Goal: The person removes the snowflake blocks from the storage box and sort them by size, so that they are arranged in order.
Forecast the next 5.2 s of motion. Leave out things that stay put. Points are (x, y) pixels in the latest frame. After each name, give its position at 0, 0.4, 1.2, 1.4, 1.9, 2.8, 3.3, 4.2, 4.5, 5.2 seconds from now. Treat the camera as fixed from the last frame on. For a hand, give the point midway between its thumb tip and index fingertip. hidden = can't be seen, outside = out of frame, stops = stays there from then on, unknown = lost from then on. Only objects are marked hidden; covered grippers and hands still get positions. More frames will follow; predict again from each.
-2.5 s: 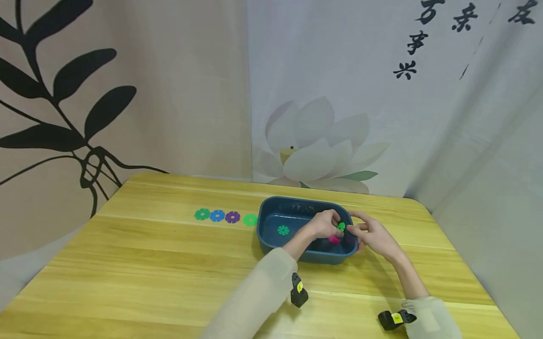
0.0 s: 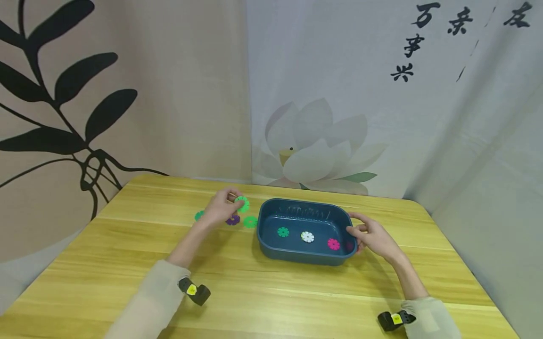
light green snowflake block: (243, 204) (212, 206) (186, 214) stops
small dark green snowflake block: (283, 232) (283, 232) (283, 232) (283, 232) (283, 232) (283, 232) (283, 232) (283, 232) (283, 232) (295, 238)
left hand: (238, 200) (207, 200) (182, 209) (182, 210) (182, 213) (206, 202) (245, 205) (292, 223) (291, 225) (290, 237)

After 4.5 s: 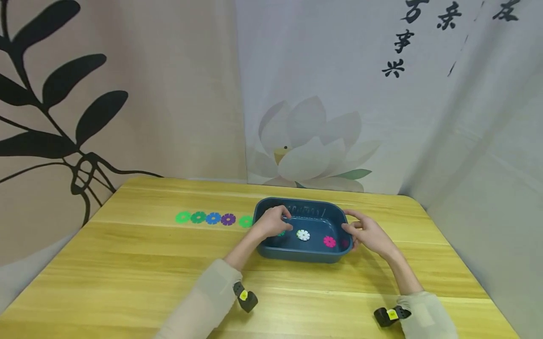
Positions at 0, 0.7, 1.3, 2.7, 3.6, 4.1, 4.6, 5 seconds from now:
small dark green snowflake block: (281, 234) (291, 236) hidden (256, 207) (219, 201) (185, 201) (168, 210) (166, 214)
left hand: (286, 223) (286, 236) (284, 234) (252, 204) (214, 198) (181, 197) (165, 207) (160, 213)

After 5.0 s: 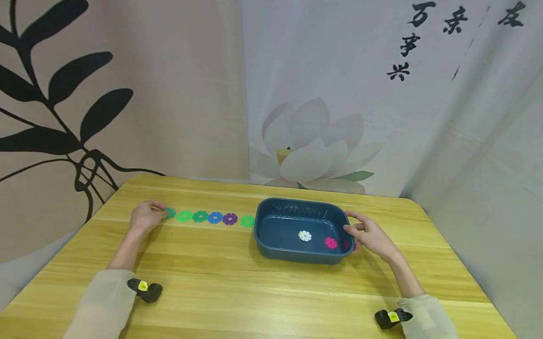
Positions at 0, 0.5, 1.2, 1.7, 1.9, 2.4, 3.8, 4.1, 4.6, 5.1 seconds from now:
left hand: (163, 212) (165, 213) (175, 204) (202, 201) (214, 202) (244, 205) (301, 228) (301, 231) stops

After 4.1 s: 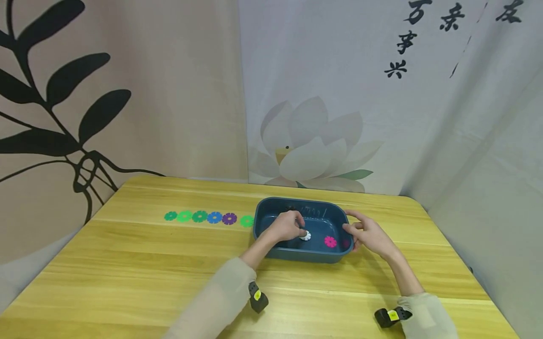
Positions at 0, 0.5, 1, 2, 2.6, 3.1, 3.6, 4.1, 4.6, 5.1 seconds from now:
white snowflake block: (305, 235) (305, 236) (302, 233) (289, 216) (257, 203) (228, 202) (203, 203) (178, 204) (156, 212) (159, 213)
left hand: (300, 230) (299, 233) (298, 232) (283, 214) (250, 201) (221, 199) (197, 200) (172, 201) (149, 208) (150, 212)

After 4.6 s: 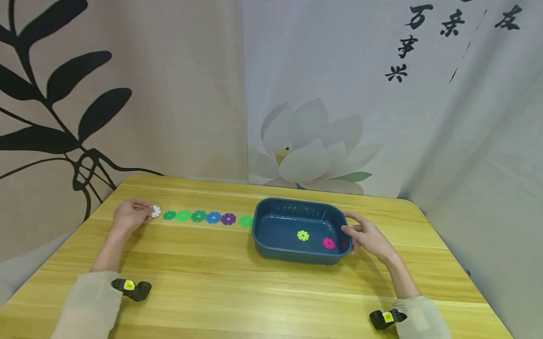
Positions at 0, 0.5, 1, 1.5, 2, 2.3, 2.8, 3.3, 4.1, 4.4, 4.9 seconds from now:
left hand: (148, 207) (149, 211) (152, 210) (170, 198) (198, 197) (222, 199) (259, 206) (284, 218) (299, 232) stops

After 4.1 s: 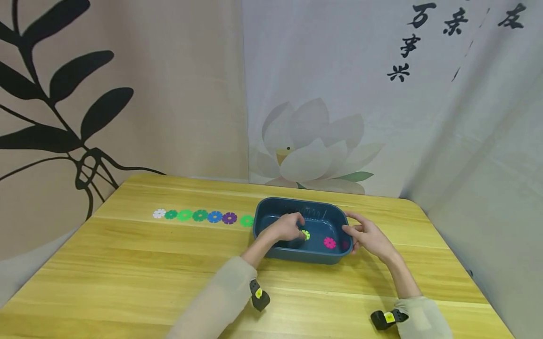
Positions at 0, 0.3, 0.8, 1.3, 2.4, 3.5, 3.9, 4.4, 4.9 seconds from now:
yellow snowflake block: (305, 234) (305, 234) (304, 234) (297, 224) (238, 199) (169, 193) (148, 201) (149, 205) (150, 208)
left hand: (301, 231) (301, 236) (300, 233) (294, 222) (234, 198) (166, 191) (143, 199) (142, 203) (141, 204)

